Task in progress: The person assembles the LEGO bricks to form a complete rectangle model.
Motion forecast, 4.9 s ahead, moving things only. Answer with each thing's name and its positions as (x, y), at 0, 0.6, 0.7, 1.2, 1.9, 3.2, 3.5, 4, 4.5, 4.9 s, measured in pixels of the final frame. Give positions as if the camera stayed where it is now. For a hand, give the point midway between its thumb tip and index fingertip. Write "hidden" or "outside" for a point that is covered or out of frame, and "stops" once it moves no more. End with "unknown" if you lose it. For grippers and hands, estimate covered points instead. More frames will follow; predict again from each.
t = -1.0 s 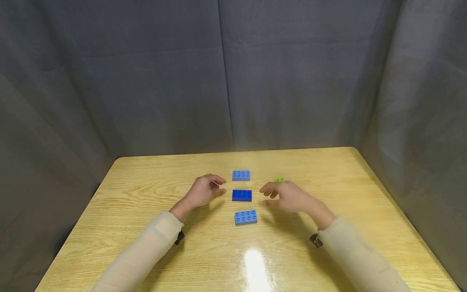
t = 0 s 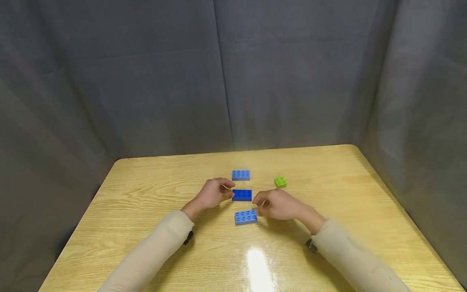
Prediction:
light blue 2x4 brick: (246, 217) (245, 217) (245, 217) (248, 215) (255, 208) (258, 200) stops
left hand: (235, 188) (237, 190) (237, 190) (236, 191) (233, 195) (233, 198) stops
right hand: (255, 205) (253, 211) (253, 211) (256, 211) (262, 205) (266, 197) (265, 197) (265, 196) (263, 189) (260, 180)

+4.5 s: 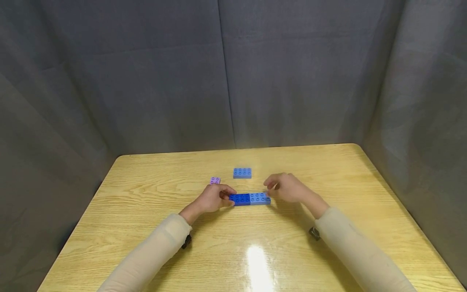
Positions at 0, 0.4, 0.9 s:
right hand: (265, 187) (261, 178) (256, 171)

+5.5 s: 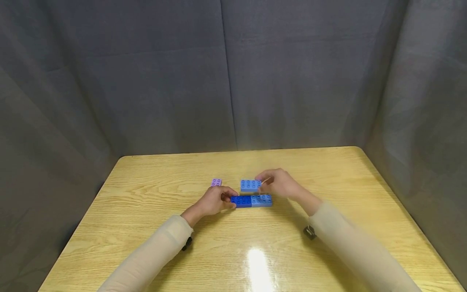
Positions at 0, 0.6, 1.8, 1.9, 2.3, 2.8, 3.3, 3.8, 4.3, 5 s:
light blue 2x4 brick: (250, 186) (252, 194) (252, 197) stops
right hand: (257, 183) (258, 190) stops

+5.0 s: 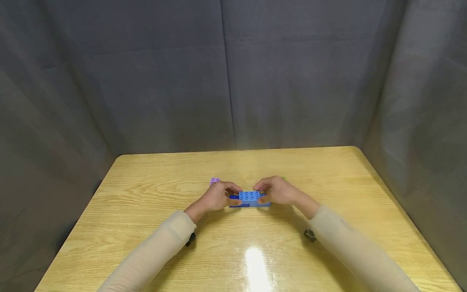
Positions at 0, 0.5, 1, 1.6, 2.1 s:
right hand: (256, 193) (264, 183) (271, 176) (279, 174) (280, 177)

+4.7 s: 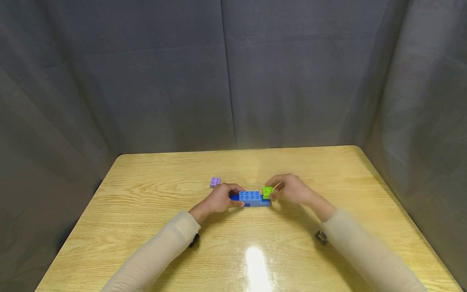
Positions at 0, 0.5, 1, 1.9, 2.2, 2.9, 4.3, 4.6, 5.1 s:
left hand: (246, 196) (246, 196) (246, 197) (245, 196) (245, 197) (246, 197) (226, 181) (221, 177) (218, 180)

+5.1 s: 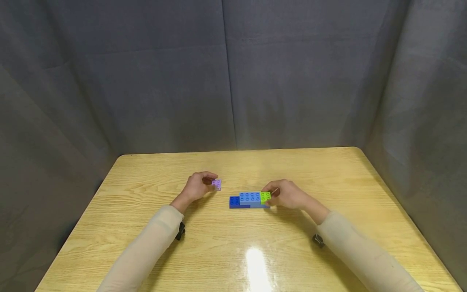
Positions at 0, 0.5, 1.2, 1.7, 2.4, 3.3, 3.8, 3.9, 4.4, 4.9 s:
lavender 2x2 brick: (217, 184) (217, 186) (215, 186) (223, 189) (232, 197) stops
left hand: (219, 180) (219, 183) (219, 183) (226, 188) (234, 194) stops

